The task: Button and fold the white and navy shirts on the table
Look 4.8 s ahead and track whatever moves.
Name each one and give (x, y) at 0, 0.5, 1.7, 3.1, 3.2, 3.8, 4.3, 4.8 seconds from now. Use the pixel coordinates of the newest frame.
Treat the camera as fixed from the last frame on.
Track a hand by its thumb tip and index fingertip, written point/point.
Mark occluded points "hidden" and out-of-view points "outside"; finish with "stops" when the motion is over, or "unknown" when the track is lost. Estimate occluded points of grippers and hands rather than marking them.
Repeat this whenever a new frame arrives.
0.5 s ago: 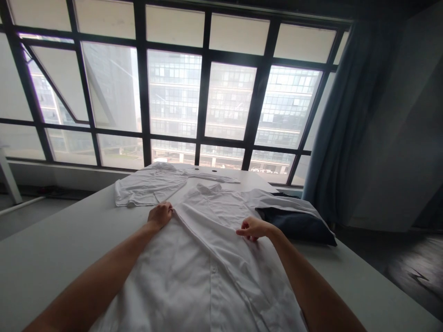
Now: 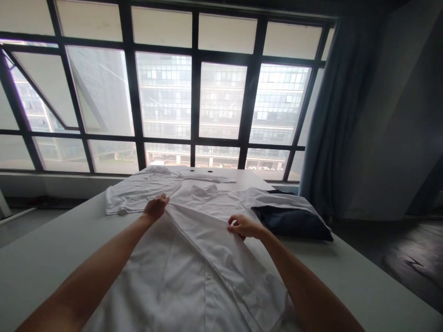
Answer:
white button-up shirt: (205, 249) (203, 246) (207, 230) (209, 236) (208, 235) (206, 235) stops
left hand: (163, 205)/(168, 206) (182, 197)/(177, 196) unknown
right hand: (227, 232)/(228, 229) (228, 241)/(227, 240) (235, 246)/(240, 244) (211, 252)/(204, 233) (211, 254)/(204, 233) (214, 275)/(201, 238) (210, 273)/(203, 237) (211, 253)/(210, 229)

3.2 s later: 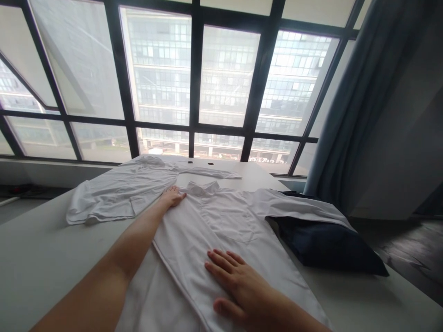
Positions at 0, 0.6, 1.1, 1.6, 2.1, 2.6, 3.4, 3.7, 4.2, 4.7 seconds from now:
white button-up shirt: (208, 256) (204, 262) (201, 271) (202, 270) (202, 272) (200, 264) (206, 263) (206, 262) (204, 268) (193, 294)
left hand: (186, 193)/(181, 189) (179, 215)/(172, 206) (178, 214)/(175, 205) (209, 247)/(214, 231) (168, 219)/(168, 208) (183, 207)/(181, 200) (180, 208)/(179, 202) (180, 209)/(179, 203) (179, 201)/(180, 207) (147, 247)/(167, 231)
right hand: (213, 313)/(202, 267) outside/(198, 281) outside/(201, 278) (212, 315)/(211, 258) outside/(219, 273) outside/(199, 271) (277, 206)/(276, 208) (304, 199)/(294, 208) (242, 219)/(243, 196) (216, 272)/(212, 255)

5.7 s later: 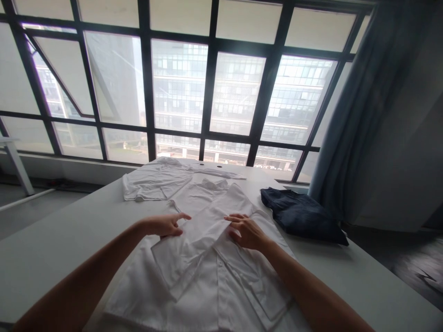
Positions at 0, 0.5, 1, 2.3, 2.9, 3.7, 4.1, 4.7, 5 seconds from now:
white button-up shirt: (213, 240) (213, 241) (213, 241) (218, 235) (213, 246) (216, 217) stops
left hand: (186, 237)/(189, 221) (181, 231)/(178, 230) (201, 265)/(212, 239) (244, 204)/(243, 198) (191, 209)/(188, 201) (196, 190)/(195, 187) (185, 204)/(183, 198) (164, 228)/(156, 226) (165, 228)/(158, 227)
right hand: (230, 233)/(224, 227) (226, 231)/(229, 237) (230, 230)/(232, 218) (244, 219)/(249, 212) (236, 220)/(241, 211) (235, 198)/(238, 194) (243, 213)/(243, 209) (264, 226)/(269, 223) (261, 232)/(269, 223)

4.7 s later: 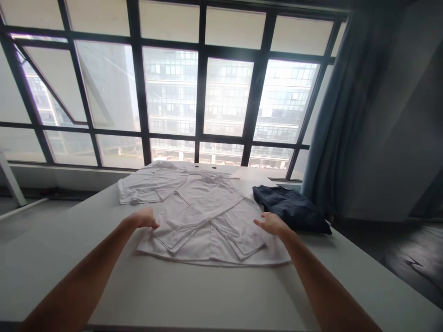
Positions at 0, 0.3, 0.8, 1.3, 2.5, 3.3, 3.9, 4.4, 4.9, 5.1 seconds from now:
white button-up shirt: (210, 218) (209, 217) (216, 218) (220, 218) (211, 219) (211, 222) (208, 238) (207, 244) (209, 234) (210, 230)
left hand: (159, 227)/(151, 226) (160, 227)/(153, 226) (187, 221)/(191, 218) (204, 234)/(206, 229) (204, 243)/(207, 229) (205, 251)/(210, 234) (202, 245)/(208, 228) (213, 254)/(218, 241) stops
right hand: (255, 220)/(260, 217) (252, 226)/(260, 218) (257, 223)/(253, 217) (251, 219)/(247, 212) (214, 236)/(210, 234) (219, 255)/(214, 227) (215, 250)/(210, 230) (220, 231)/(215, 228) (230, 195)/(222, 195) (228, 193)/(224, 196)

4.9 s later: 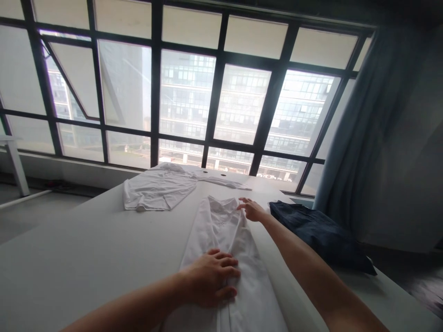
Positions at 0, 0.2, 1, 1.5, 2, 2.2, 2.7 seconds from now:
white button-up shirt: (225, 258) (225, 253) (223, 258) (225, 259) (225, 244) (226, 247) (227, 254)
left hand: (237, 297)/(243, 279) (237, 297)/(242, 277) (236, 297)/(240, 276) (230, 274)/(232, 249) (223, 268)/(223, 244) (224, 272)/(224, 247) (223, 267)/(225, 251)
right hand: (247, 211)/(237, 210) (243, 208)/(239, 210) (236, 215)/(239, 212) (228, 224)/(232, 217) (228, 208)/(233, 208) (226, 223)/(230, 216) (220, 307)/(221, 266)

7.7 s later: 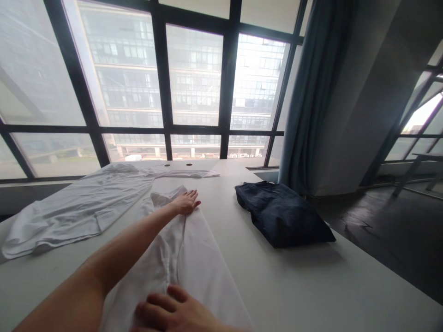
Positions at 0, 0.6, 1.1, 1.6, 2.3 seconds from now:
white button-up shirt: (176, 263) (174, 270) (178, 264) (179, 282) (173, 314)
left hand: (199, 202)/(198, 194) (167, 208)/(165, 201) (171, 203)/(170, 199) (136, 270)/(151, 248) outside
right hand: outside outside/(127, 322) (144, 311)/(141, 272) (202, 254)/(195, 242) (214, 313)/(206, 293)

